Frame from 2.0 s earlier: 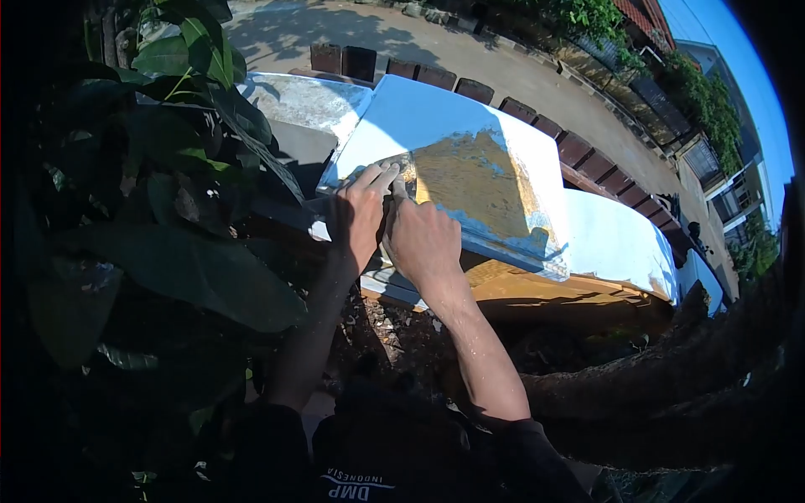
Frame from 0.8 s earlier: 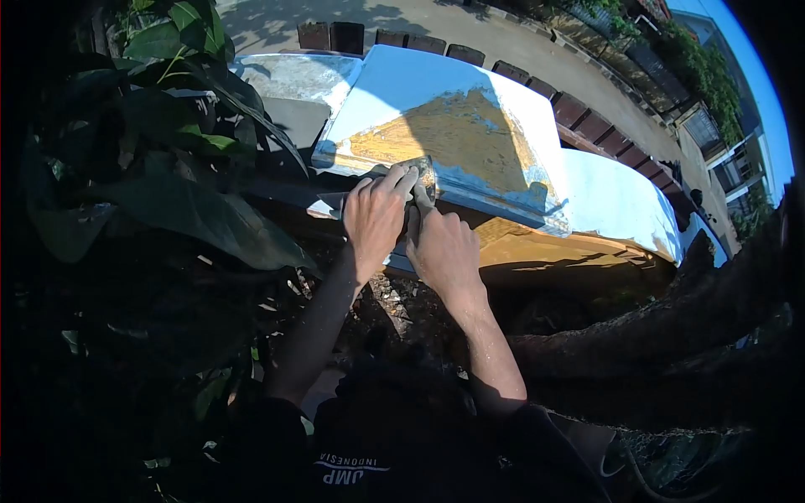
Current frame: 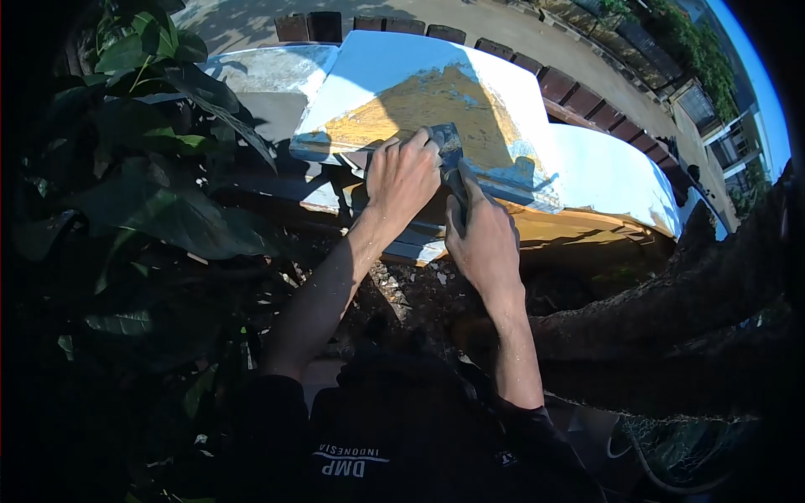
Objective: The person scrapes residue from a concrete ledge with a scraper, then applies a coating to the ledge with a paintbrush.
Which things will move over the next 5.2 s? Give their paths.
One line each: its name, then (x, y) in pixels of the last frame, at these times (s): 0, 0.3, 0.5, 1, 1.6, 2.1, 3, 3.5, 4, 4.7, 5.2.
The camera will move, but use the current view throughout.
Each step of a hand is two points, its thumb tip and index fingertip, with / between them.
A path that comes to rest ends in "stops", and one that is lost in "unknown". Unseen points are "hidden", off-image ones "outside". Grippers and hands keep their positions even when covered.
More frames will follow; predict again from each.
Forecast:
metal scraper with dark handle: (452, 169) (461, 137) (463, 178) (474, 110) (473, 143) (481, 97) (475, 144) (479, 100) (481, 80) (472, 81) (473, 132)
folded sheet of sandpaper: (367, 162) (370, 126) (375, 164) (383, 93) (381, 130) (391, 82) (383, 124) (391, 82) (395, 60) (384, 71) (378, 115)
left hand: (422, 167)/(427, 148) (426, 144)/(432, 125) (438, 165)/(441, 154) (450, 101)/(448, 98) (450, 124)/(443, 110) (453, 108)/(449, 97) (451, 137)/(456, 116) (453, 95)/(451, 83) (457, 75)/(453, 68) (448, 79)/(444, 69) (450, 124)/(453, 110)
right hand: (450, 207)/(459, 175) (464, 170)/(469, 141) (468, 200)/(475, 183) (473, 137)/(479, 121) (476, 155)/(485, 146) (479, 134)/(485, 126) (478, 166)/(483, 147) (480, 121)/(484, 115) (480, 101)/(485, 100) (473, 102)/(476, 90) (475, 150)/(479, 144)

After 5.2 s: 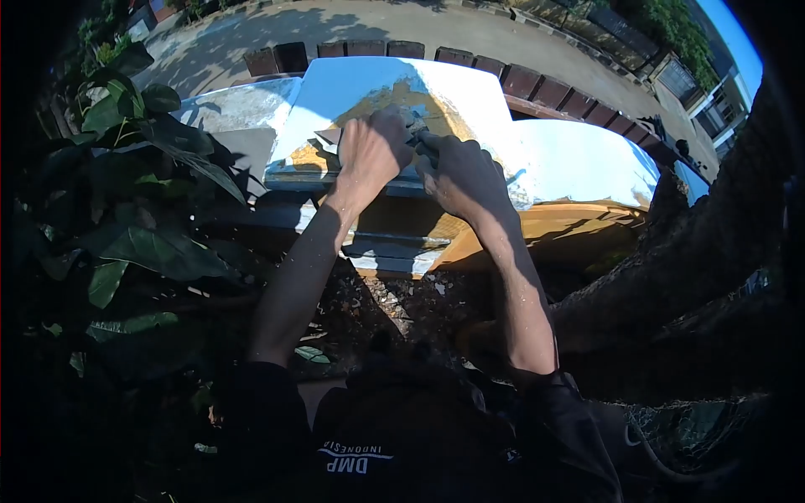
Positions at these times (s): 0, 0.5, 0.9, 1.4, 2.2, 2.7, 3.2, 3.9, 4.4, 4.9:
metal scraper with dark handle: (423, 142) (419, 175) (430, 179) (460, 145) (443, 144) (401, 180) (380, 143) (382, 136) (387, 182) (375, 137)
folded sheet of sandpaper: (333, 141) (341, 185) (361, 167) (383, 121) (361, 136) (326, 189) (303, 151) (306, 147) (312, 185) (296, 141)
left hand: (401, 138)/(403, 124) (401, 182)/(408, 165) (419, 180)/(421, 168) (443, 144)/(444, 140) (420, 157)/(427, 139) (382, 164)/(384, 158) (361, 141)/(361, 140) (358, 141)/(356, 142) (373, 168)/(374, 165) (361, 141)/(356, 134)
right hand: (423, 160)/(430, 153) (419, 196)/(427, 172) (435, 203)/(435, 181) (452, 161)/(456, 157) (441, 163)/(446, 153) (400, 213)/(406, 181) (379, 168)/(397, 152) (380, 162)/(391, 146) (382, 193)/(397, 166) (373, 172)/(389, 158)

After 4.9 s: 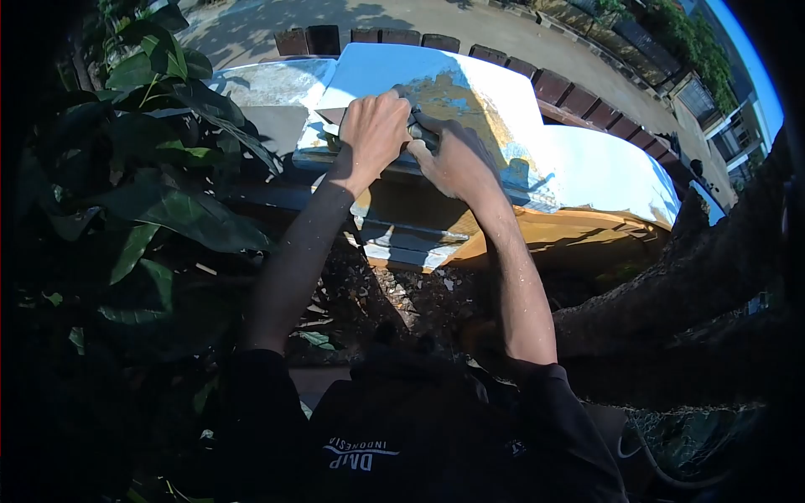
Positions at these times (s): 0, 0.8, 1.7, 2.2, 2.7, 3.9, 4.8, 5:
metal scraper with dark handle: (418, 126) (418, 193) (418, 127) (433, 157) (423, 105) (454, 154) (474, 120) (474, 158)
folded sheet of sandpaper: (335, 121) (342, 186) (341, 127) (354, 151) (343, 105) (373, 140) (397, 102) (399, 142)
left hand: (402, 128)/(397, 121) (400, 190)/(412, 174) (400, 130)/(399, 121) (415, 146)/(428, 129) (394, 115)/(397, 106) (437, 144)/(446, 131) (462, 120)/(463, 114) (463, 144)/(465, 132)
right hand: (417, 160)/(431, 148) (420, 230)/(429, 192) (419, 157)/(436, 143) (432, 165)/(445, 131) (420, 135)/(436, 125) (456, 178)/(463, 149) (464, 134)/(476, 137) (465, 171)/(475, 153)

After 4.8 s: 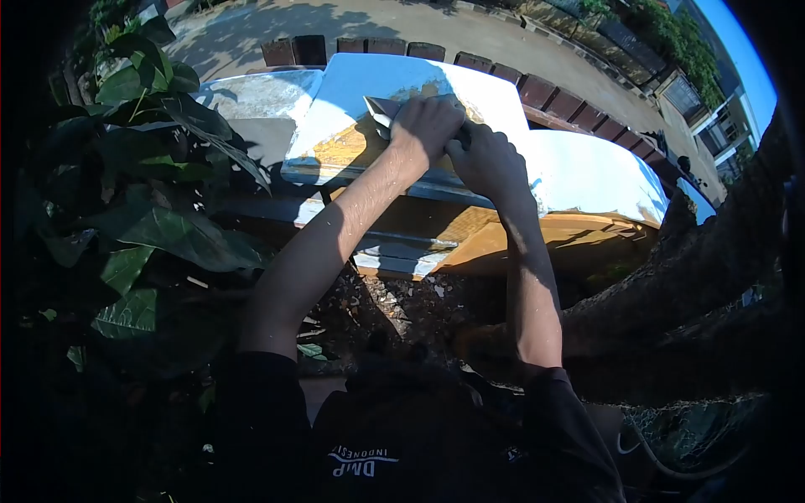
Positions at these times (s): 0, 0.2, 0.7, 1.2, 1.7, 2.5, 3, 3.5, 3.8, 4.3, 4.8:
metal scraper with dark handle: (460, 130) (461, 167) (464, 118) (461, 146) (458, 110) (450, 168) (469, 212) (472, 226) (470, 230) (496, 255) (511, 227)
folded sheet of sandpaper: (384, 113) (386, 154) (387, 102) (387, 129) (382, 99) (379, 147) (371, 120) (450, 81) (461, 172) (448, 185) (395, 123)
left hand: (448, 130)/(449, 124) (449, 153)/(452, 142) (445, 122)/(445, 119) (445, 133)/(445, 126) (441, 118)/(443, 108) (436, 155)/(441, 148) (396, 124)/(385, 112) (449, 95)/(462, 72) (429, 170)/(464, 156) (405, 202)/(420, 193) (382, 161)/(402, 131)
right hand: (451, 144)/(462, 146) (452, 181)/(462, 163) (452, 132)/(461, 133) (452, 151)/(461, 142) (449, 131)/(457, 123) (447, 195)/(457, 165) (469, 247)/(478, 203) (474, 263)/(483, 217) (473, 266)/(482, 220) (500, 287)/(503, 246) (503, 271)/(518, 233)

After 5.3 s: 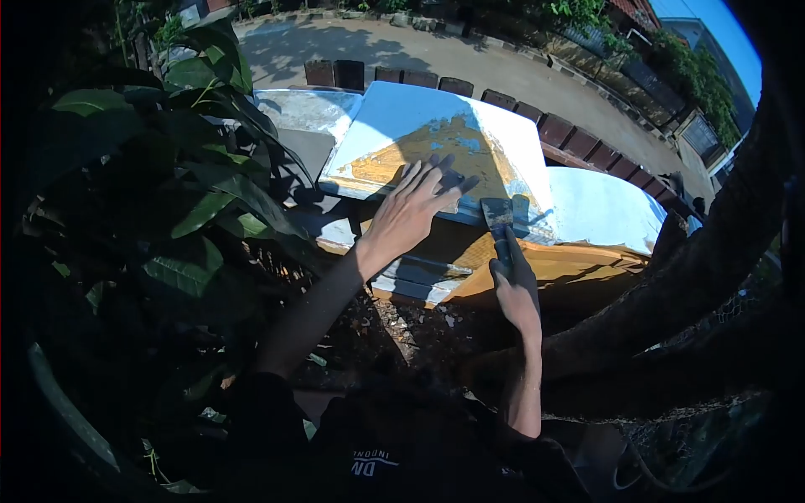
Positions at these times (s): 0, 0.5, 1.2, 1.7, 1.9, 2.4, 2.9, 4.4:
metal scraper with dark handle: (502, 238) (487, 210) (482, 186) (477, 156) (472, 162) (471, 170) (469, 152) (480, 149)
folded sheet of sandpaper: (439, 184) (436, 179) (418, 160) (415, 132) (409, 138) (405, 153) (404, 136) (411, 140)
left hand: (423, 202)/(463, 177) (460, 205)/(481, 186) (463, 177)/(466, 176) (458, 161)/(460, 155) (455, 151)/(458, 146) (458, 151)/(462, 146) (453, 152)/(454, 149) (463, 150)/(463, 149)
right hand: (495, 266)/(508, 229) (487, 225)/(489, 197) (482, 195)/(482, 186) (476, 175)/(480, 175) (472, 177)/(472, 167) (474, 170)/(478, 170) (466, 175)/(467, 163) (479, 171)/(483, 172)

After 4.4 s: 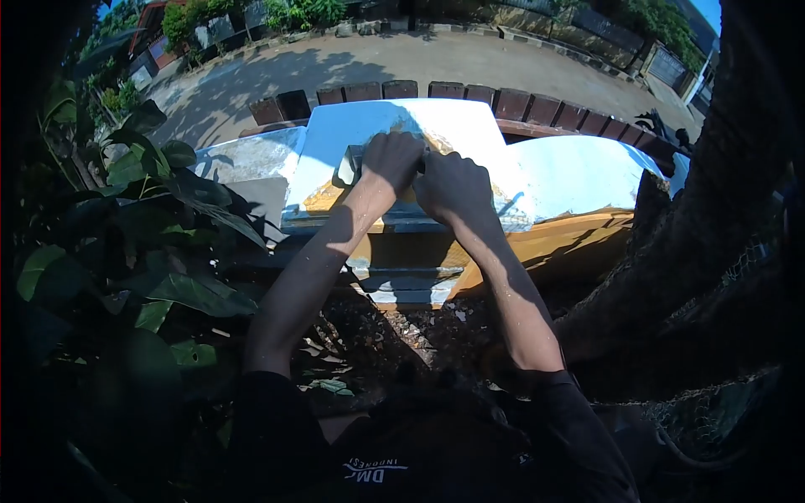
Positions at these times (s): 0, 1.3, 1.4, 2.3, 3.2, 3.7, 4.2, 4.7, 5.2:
metal scraper with dark handle: (423, 155) (432, 189) (427, 166) (408, 194) (381, 193) (360, 193) (354, 225) (330, 218) (339, 247)
folded sheet of sandpaper: (352, 165) (358, 187) (357, 162) (343, 208) (322, 218) hidden hidden hidden hidden
left hand: (407, 159)/(407, 159) (413, 176)/(414, 170) (410, 167)/(409, 161) (388, 192)/(394, 179) (367, 195)/(370, 193) (342, 193)/(343, 191) (336, 234)/(341, 211) (320, 230)/(318, 229) (314, 248)/(310, 245)
right hand: (424, 179)/(430, 179) (429, 197)/(436, 192) (423, 182)/(430, 179) (411, 200)/(417, 194) (385, 214)/(395, 204) (361, 210)/(373, 207) (353, 242)/(362, 243) (334, 242)/(343, 242) (354, 279)/(354, 262)

